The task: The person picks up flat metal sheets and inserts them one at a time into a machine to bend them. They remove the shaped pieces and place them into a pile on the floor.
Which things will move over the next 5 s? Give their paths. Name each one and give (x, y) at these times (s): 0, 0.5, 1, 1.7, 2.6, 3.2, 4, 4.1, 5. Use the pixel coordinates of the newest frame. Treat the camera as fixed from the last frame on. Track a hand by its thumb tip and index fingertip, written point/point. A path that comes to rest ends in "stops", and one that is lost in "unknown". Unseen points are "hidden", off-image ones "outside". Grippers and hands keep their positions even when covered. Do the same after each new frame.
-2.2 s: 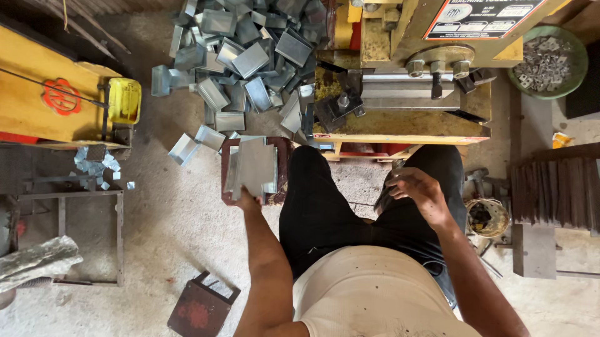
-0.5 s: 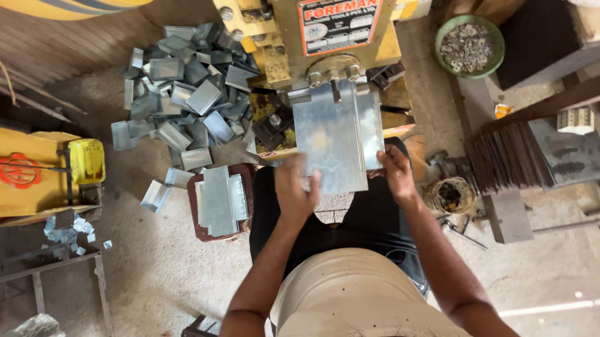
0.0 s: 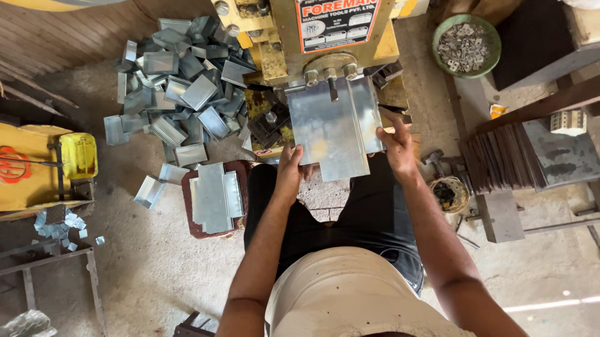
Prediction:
galvanized metal sheet: (334, 127) (335, 124) (339, 119) (362, 115) (333, 120) (337, 118) (330, 111) (326, 115) (336, 101)
left hand: (299, 144)/(306, 146) (280, 142)/(303, 138) (288, 143)/(320, 142) (339, 150)/(322, 135) (302, 150)/(304, 148) (278, 134)/(306, 141) (314, 149)/(316, 141) (309, 142)/(309, 135) (321, 148)/(333, 147)
right hand: (378, 130)/(380, 112) (405, 113)/(384, 104) (398, 97)/(372, 111) (371, 192)/(359, 194) (394, 135)/(371, 137) (410, 124)/(371, 126) (356, 150)/(340, 151) (352, 146)/(339, 148) (355, 147)/(345, 140)

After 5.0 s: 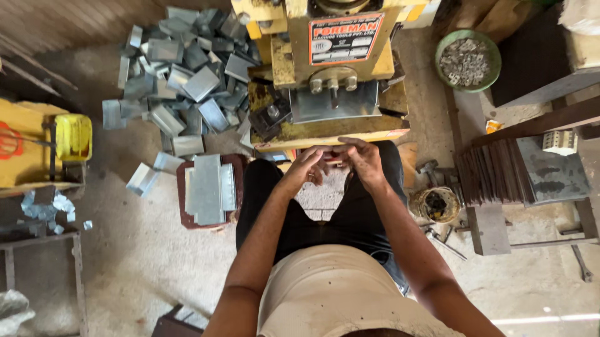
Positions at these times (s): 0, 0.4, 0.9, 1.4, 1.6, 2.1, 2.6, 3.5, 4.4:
galvanized metal sheet: (335, 103) (335, 103) (334, 125) (334, 107) (332, 107) (335, 102) (316, 163) hidden hidden
left hand: (318, 150)/(330, 150) (335, 128)/(338, 145) (282, 140)/(301, 135) (303, 135)/(297, 125) (305, 137)/(290, 122) (313, 138)/(292, 112) (291, 177)/(284, 175) (220, 178)/(179, 183) (224, 214)/(189, 204)
right hand: (352, 151)/(342, 144) (387, 139)/(356, 145) (376, 131)/(376, 117) (357, 128)/(372, 106) (355, 131)/(371, 112) (354, 126)/(372, 101) (346, 158)/(350, 147) (312, 185)/(306, 179) (310, 185)/(308, 181)

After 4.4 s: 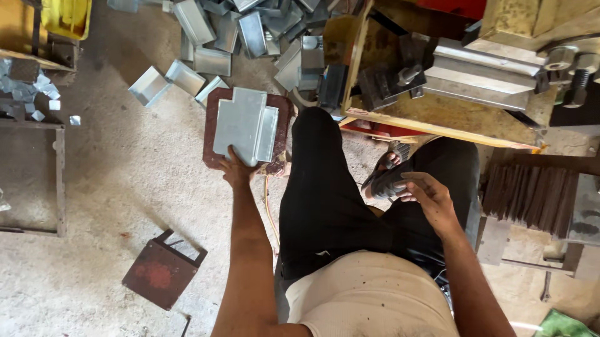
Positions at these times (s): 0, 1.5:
galvanized metal sheet: (245, 126) (320, 96)
left hand: (265, 167)/(228, 144) (323, 161)/(307, 139)
right hand: (410, 185)/(403, 177) (456, 197)/(445, 184)

